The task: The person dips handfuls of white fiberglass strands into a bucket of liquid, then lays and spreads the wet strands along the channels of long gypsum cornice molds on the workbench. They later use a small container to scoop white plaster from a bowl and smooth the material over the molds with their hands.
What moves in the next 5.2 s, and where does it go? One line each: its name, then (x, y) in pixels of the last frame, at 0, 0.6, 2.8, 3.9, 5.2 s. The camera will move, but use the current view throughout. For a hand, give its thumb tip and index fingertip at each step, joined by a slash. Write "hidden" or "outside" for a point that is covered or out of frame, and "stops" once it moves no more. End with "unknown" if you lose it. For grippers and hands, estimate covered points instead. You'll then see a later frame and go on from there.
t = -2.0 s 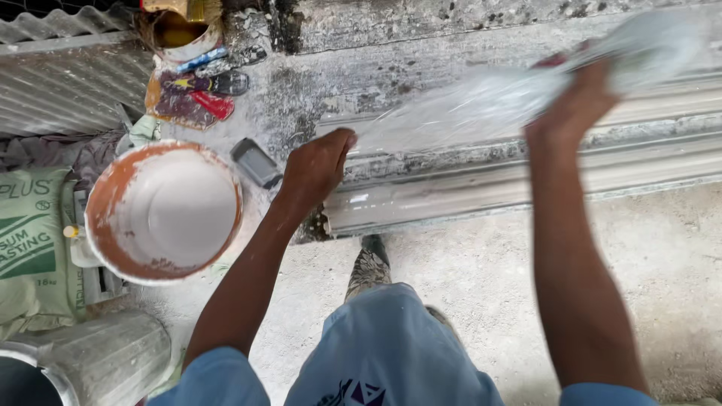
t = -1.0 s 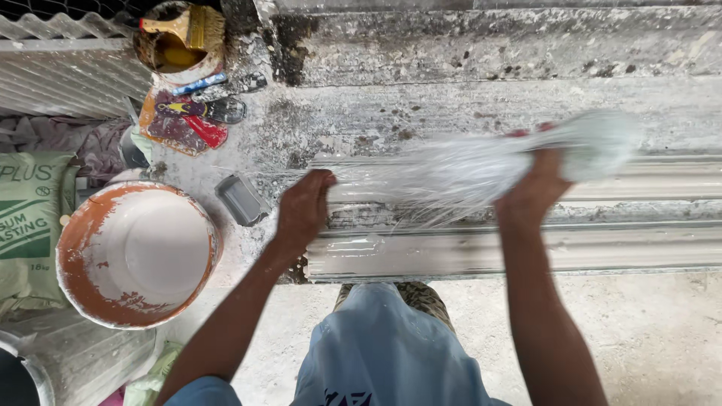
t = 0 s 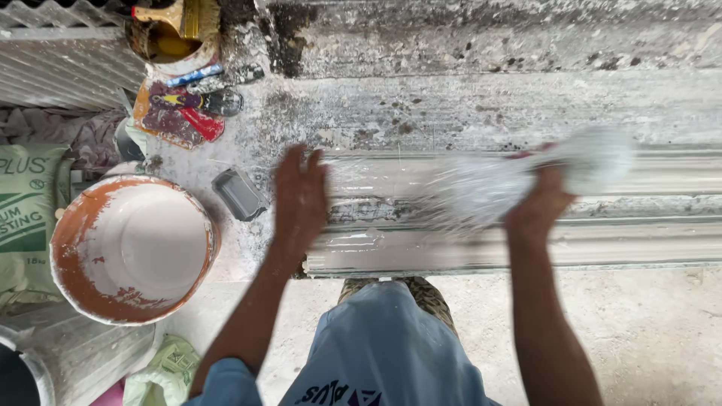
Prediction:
bundle of white fiberglass strands: (536, 169) (580, 159) (678, 159) outside outside
left hand: (325, 172)/(321, 155) (372, 172)/(356, 155) (528, 196)/(515, 180) (619, 180)/(602, 170) (717, 182)/(702, 165)
right hand: (550, 162)/(566, 149) (590, 146)/(628, 133) (698, 160)/(706, 137) outside outside

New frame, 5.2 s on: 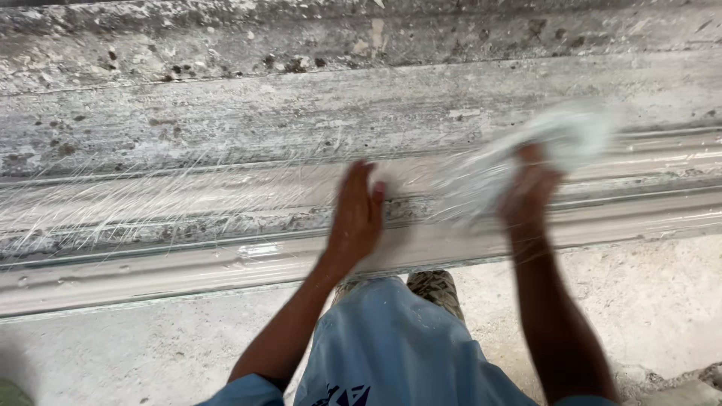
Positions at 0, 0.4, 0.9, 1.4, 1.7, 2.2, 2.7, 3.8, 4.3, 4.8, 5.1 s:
bundle of white fiberglass strands: (525, 147) (663, 95) (665, 93) (606, 103) (551, 134) outside outside outside outside outside outside
left hand: (375, 191)/(367, 173) (399, 184)/(399, 186) (352, 185)/(351, 183) (288, 188)/(286, 183) (428, 160)/(413, 142) (488, 176)/(468, 161) (528, 180)/(514, 178) (661, 185)/(659, 185) (697, 187)/(688, 191) outside (677, 167)/(667, 164)
right hand: (540, 157)/(551, 134) outside/(701, 70) (691, 83)/(675, 79) (622, 97)/(617, 89) (554, 148)/(546, 134) outside outside outside outside outside outside

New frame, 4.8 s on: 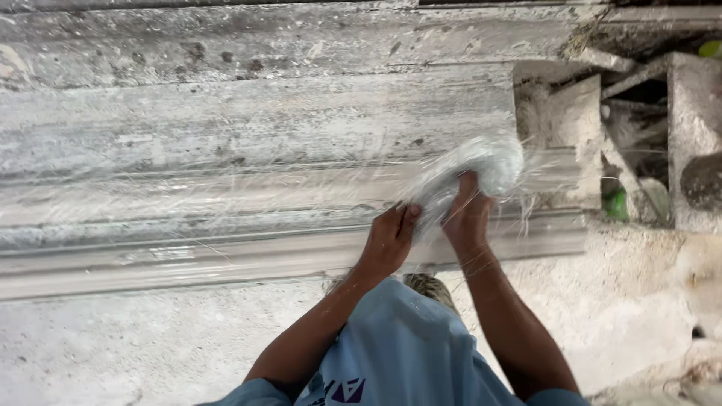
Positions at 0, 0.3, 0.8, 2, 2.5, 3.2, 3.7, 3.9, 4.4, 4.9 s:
bundle of white fiberglass strands: (465, 169) (646, 103) (648, 114) outside outside outside outside outside outside (661, 73)
left hand: (407, 211)/(410, 205) (379, 191)/(379, 187) (442, 191)/(445, 189) (514, 173)/(507, 176) (591, 186)/(581, 189) (546, 173)/(535, 175) (533, 163)/(521, 166) (529, 161)/(516, 163) (460, 170)/(454, 171) (360, 165)/(326, 138)
right hand: (474, 168)/(478, 150) (650, 104)/(647, 97) (677, 123)/(651, 100) outside outside outside outside outside outside (711, 39)/(668, 43)

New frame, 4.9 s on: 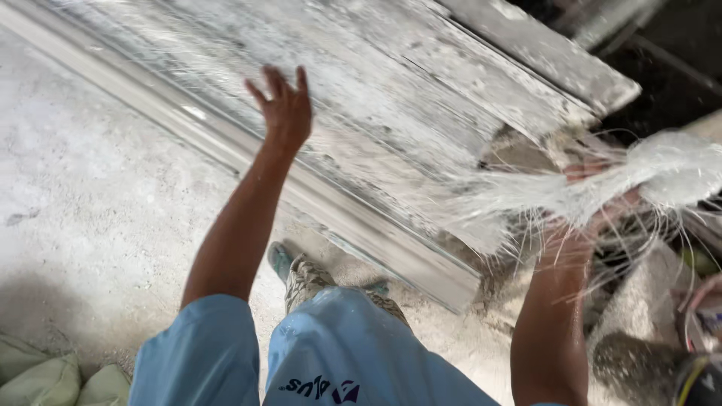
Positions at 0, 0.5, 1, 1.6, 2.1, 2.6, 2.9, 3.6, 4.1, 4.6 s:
bundle of white fiberglass strands: (604, 183) (305, 108) (177, 28) outside outside outside outside outside outside outside
left hand: (330, 98)/(315, 53) (222, 171)/(253, 175) (54, 106)/(68, 116) outside outside outside outside outside outside outside
right hand: (651, 172)/(620, 159) (332, 83)/(311, 89) outside outside outside outside outside outside outside outside

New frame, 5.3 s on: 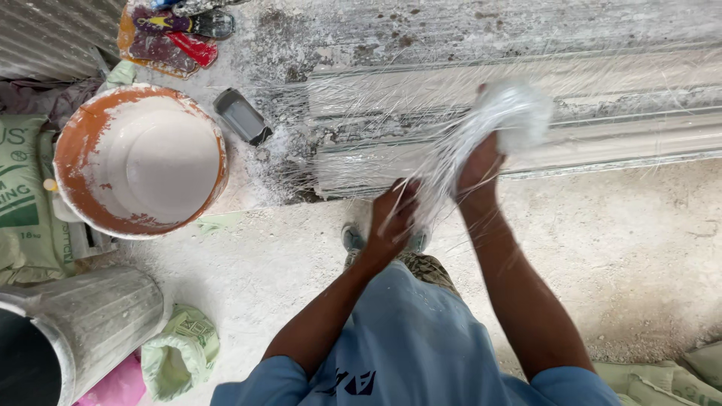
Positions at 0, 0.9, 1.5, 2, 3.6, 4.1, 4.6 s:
bundle of white fiberglass strands: (485, 126) (650, 90) (647, 91) (588, 134) outside outside outside
left hand: (423, 213)/(413, 178) (375, 158)/(366, 162) (486, 178)/(488, 173) (525, 189)/(534, 171) (556, 154)/(537, 151) (580, 164)/(567, 163) (671, 159)/(665, 159)
right hand: (498, 120)/(483, 96) (663, 79)/(647, 52) (657, 84)/(635, 65) (617, 119)/(592, 112) outside outside outside

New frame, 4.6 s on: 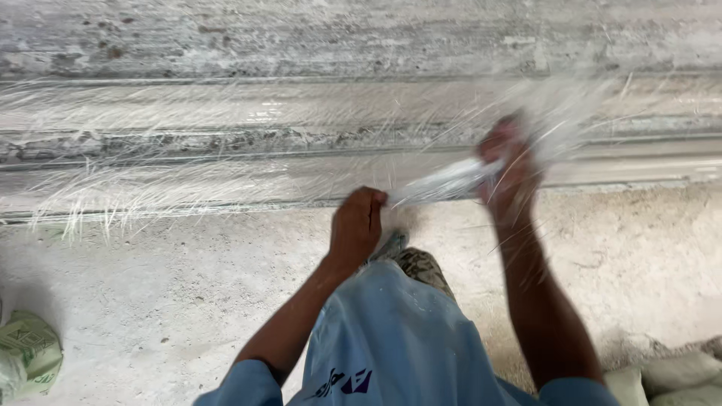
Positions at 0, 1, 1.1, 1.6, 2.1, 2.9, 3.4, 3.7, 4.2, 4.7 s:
bundle of white fiberglass strands: (513, 152) (578, 132) (609, 133) outside (701, 132) outside outside outside outside outside
left hand: (381, 198)/(384, 197) (491, 196)/(483, 182) (506, 197)/(503, 195) (430, 176)/(418, 177) (542, 188)/(537, 191) (462, 177)/(454, 172) (641, 195)/(631, 193) (613, 163)/(601, 168) (566, 173)/(553, 161) (516, 173)/(521, 170)
right hand: (515, 136)/(505, 128) (606, 122)/(568, 125) (635, 110)/(613, 106) outside outside/(694, 96) outside outside outside outside outside

